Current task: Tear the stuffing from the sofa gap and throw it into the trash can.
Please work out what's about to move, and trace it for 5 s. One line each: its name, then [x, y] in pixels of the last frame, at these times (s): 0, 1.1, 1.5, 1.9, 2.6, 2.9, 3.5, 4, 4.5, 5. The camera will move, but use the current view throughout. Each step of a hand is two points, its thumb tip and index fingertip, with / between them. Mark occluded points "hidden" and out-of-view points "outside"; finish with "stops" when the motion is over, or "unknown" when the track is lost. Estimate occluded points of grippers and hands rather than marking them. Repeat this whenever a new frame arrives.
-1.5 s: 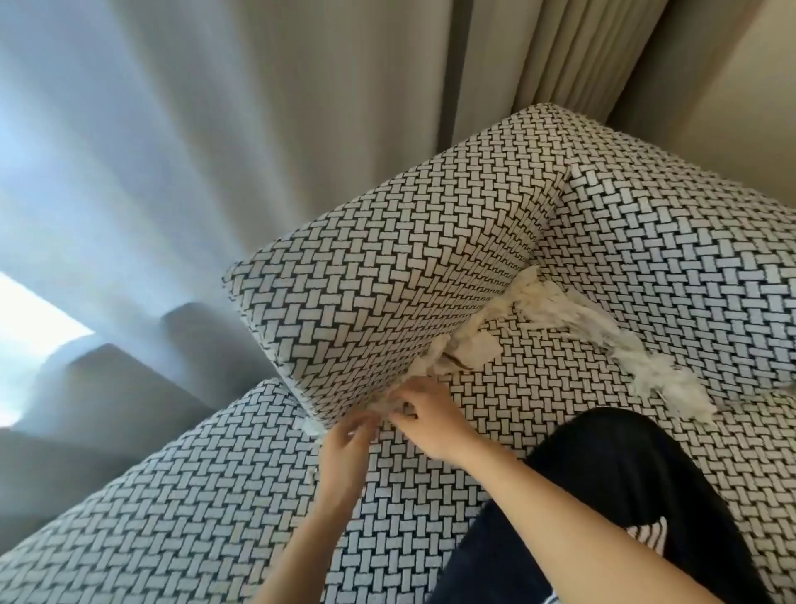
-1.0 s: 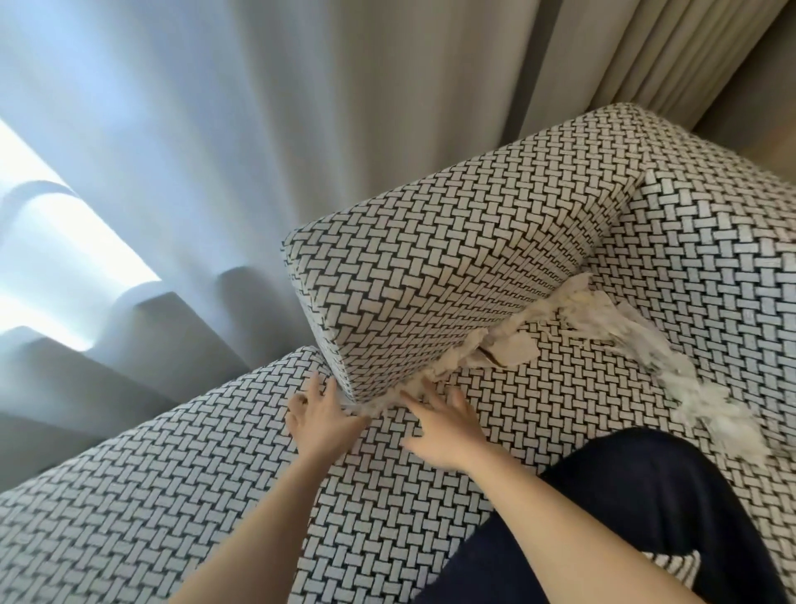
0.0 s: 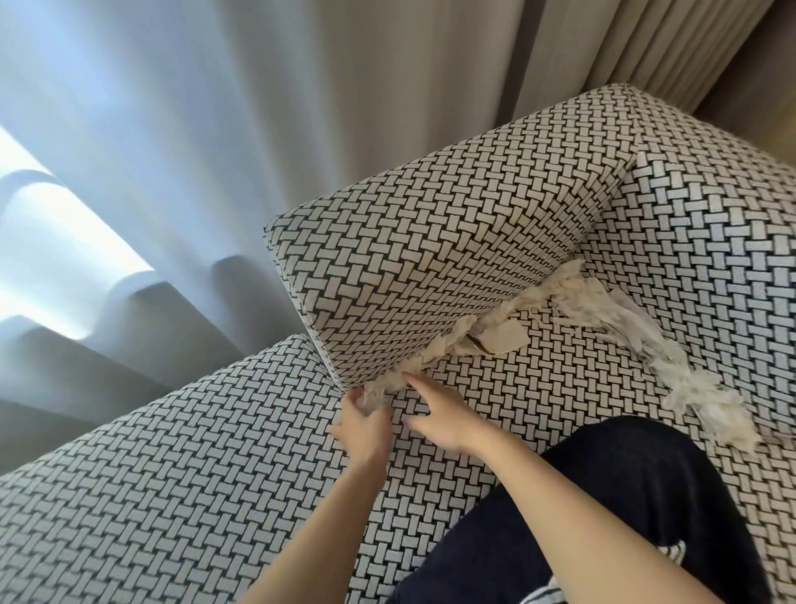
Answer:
crumpled white tissue wad: [386, 386] [435, 378] [485, 352] [507, 369] [494, 415] [502, 421] [514, 401] [603, 386] [742, 435] outside
left hand: [387, 405]/[364, 387] [447, 384]/[439, 369] [490, 366]/[488, 342] [505, 383]/[498, 353] [476, 398]/[493, 379] [511, 406]/[511, 392] [518, 369]/[510, 359] [637, 357]/[622, 339] outside/[787, 382] outside
right hand: [403, 416]/[400, 366] [438, 400]/[432, 352] [486, 360]/[490, 332] [532, 368]/[517, 358] [516, 427]/[508, 405] [519, 449]/[500, 417] [560, 422]/[549, 405] [666, 421]/[678, 391] outside outside

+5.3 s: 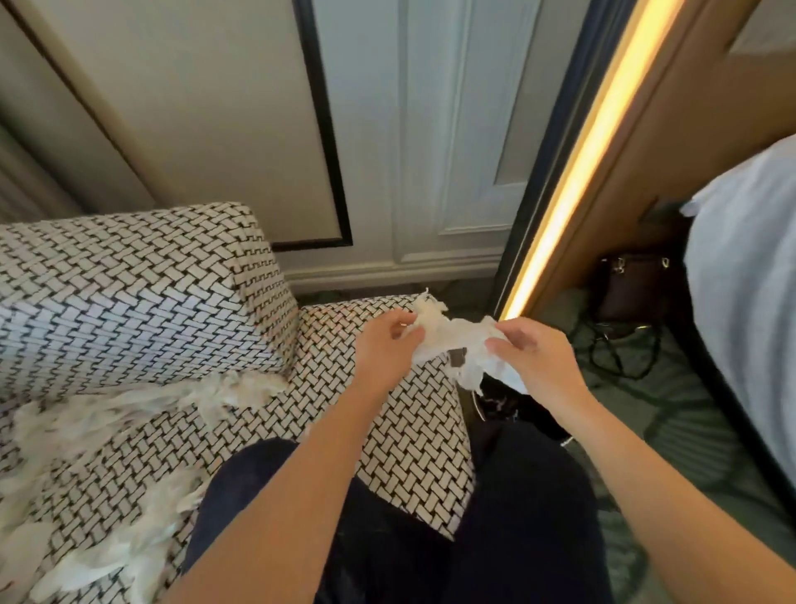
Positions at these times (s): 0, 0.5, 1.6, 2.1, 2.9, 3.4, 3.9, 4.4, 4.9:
crumpled white tissue wad: [460, 341] [559, 366] [506, 410] stops
large white tissue piece: [162, 504] [162, 504] [162, 504] [162, 504] [162, 504] [162, 504] [173, 508] [200, 487] [124, 488]
thin white tissue strip: hidden hidden hidden hidden hidden hidden [110, 498] [153, 449] [164, 491]
left hand: [422, 323]/[417, 311] [537, 341]/[527, 329] [510, 358]/[509, 352] [397, 331]/[401, 317] [78, 493]/[92, 476] [91, 534]/[100, 518] [89, 512]/[124, 502] [164, 526]/[157, 496] [56, 542]/[72, 533]
right hand: [486, 338]/[483, 336] [585, 367]/[583, 366] [582, 353]/[565, 362] [454, 328]/[440, 326] [190, 478]/[212, 493] [222, 493]/[224, 488] [147, 488]/[123, 500] [162, 473]/[131, 434] [155, 464]/[152, 453]

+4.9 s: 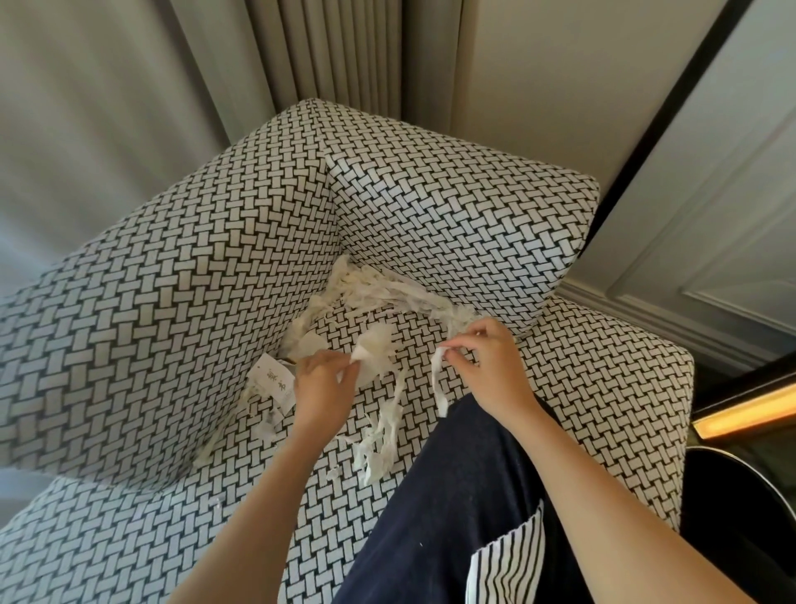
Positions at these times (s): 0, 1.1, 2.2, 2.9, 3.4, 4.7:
large white tissue piece: [374, 350] [393, 344] [748, 473] [724, 529] [724, 529] hidden
thin white tissue strip: [438, 374] [475, 341] outside outside hidden hidden
left hand: [353, 359]/[352, 359] [378, 306]/[372, 301] [767, 437]/[760, 424] [795, 496]/[789, 481] [756, 431]/[754, 423] [349, 398]/[353, 390]
right hand: [444, 350]/[440, 341] [494, 335]/[492, 327] outside outside outside [381, 418]/[370, 403]

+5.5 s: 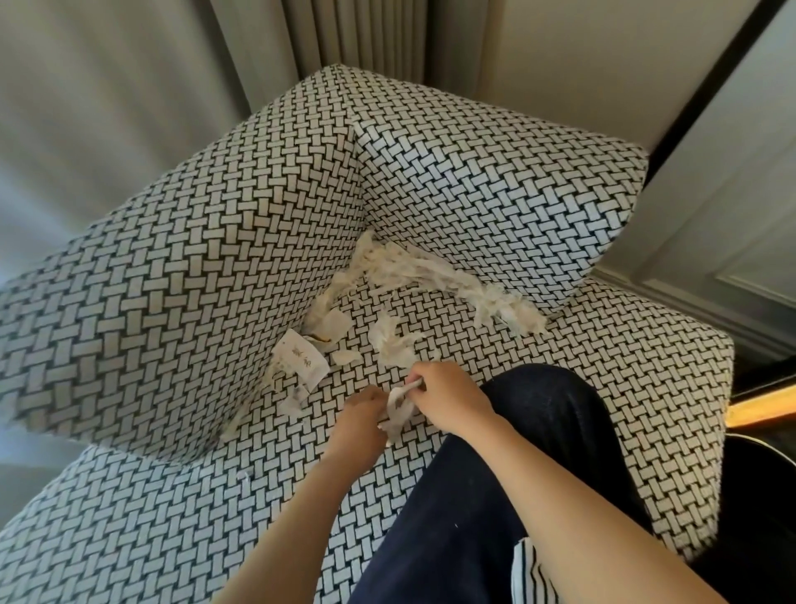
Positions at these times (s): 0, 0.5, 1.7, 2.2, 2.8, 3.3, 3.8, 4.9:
small torn white tissue clump: [398, 408] [396, 368] [395, 392] [430, 354] [706, 350] outside outside outside
left hand: [389, 422]/[394, 410] [375, 416]/[383, 409] [358, 454]/[365, 434] [393, 366]/[391, 362] [655, 325]/[644, 314] outside outside outside
right hand: [409, 381]/[407, 387] [416, 356]/[414, 350] [409, 369]/[405, 367] [456, 329]/[453, 324] [736, 332]/[742, 315] outside outside outside

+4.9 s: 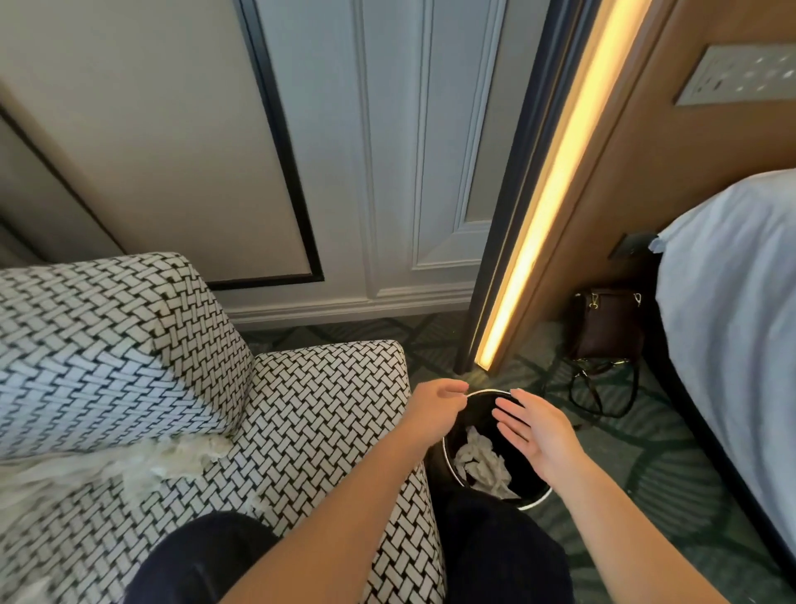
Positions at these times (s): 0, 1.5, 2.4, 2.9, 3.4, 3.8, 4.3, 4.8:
white tissue scrap: outside outside outside [24, 595] [47, 574] [67, 506] [239, 415] [433, 399]
white tissue tuft: hidden [170, 457] [133, 464] [122, 478] [117, 477] [144, 474] [294, 397] [490, 387]
left hand: [465, 395]/[469, 382] [53, 507]/[73, 491] [76, 517]/[92, 498] outside/[16, 541] [25, 597]/[6, 564] [64, 520]/[55, 535] [241, 429]/[234, 422] [445, 413]/[432, 399]
right hand: [515, 395]/[508, 391] [163, 486]/[172, 460] [153, 461]/[151, 458] [138, 437]/[155, 439] [140, 449]/[144, 440] [151, 458]/[159, 450] [305, 398]/[303, 390] [497, 390]/[491, 385]

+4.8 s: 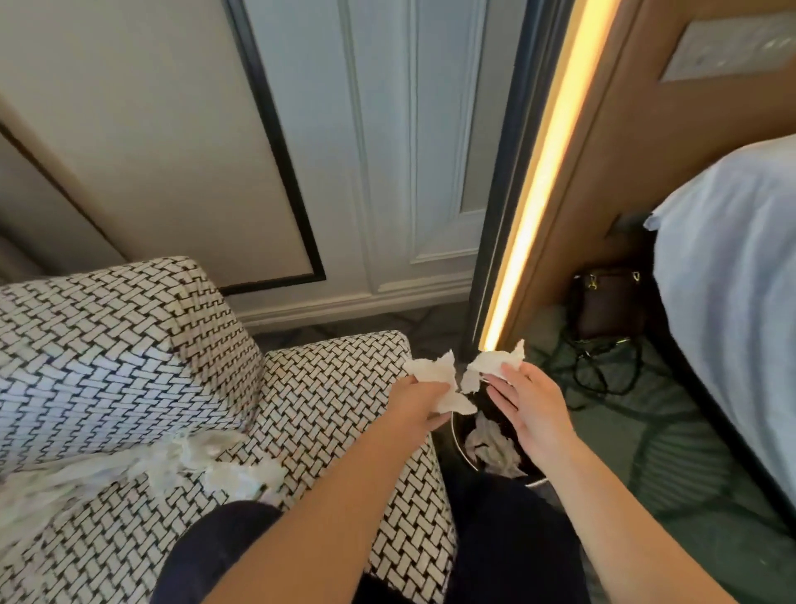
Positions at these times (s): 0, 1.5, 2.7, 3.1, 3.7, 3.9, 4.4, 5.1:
long twisted white tissue strip: [211, 463] [211, 463] [226, 456] [246, 437] [244, 442] [235, 449] [240, 427] [466, 387]
left hand: [453, 392]/[439, 380] [321, 391]/[328, 372] [145, 507]/[158, 487] [206, 452]/[197, 432] [171, 468]/[181, 461] [145, 475]/[157, 466] [135, 456]/[139, 440] [421, 390]/[417, 369]
right hand: [501, 367]/[495, 363] [376, 360]/[371, 356] [208, 456]/[222, 477] [229, 431]/[223, 451] [234, 441]/[228, 457] [228, 449]/[225, 461] [245, 435]/[255, 408] [498, 391]/[493, 389]

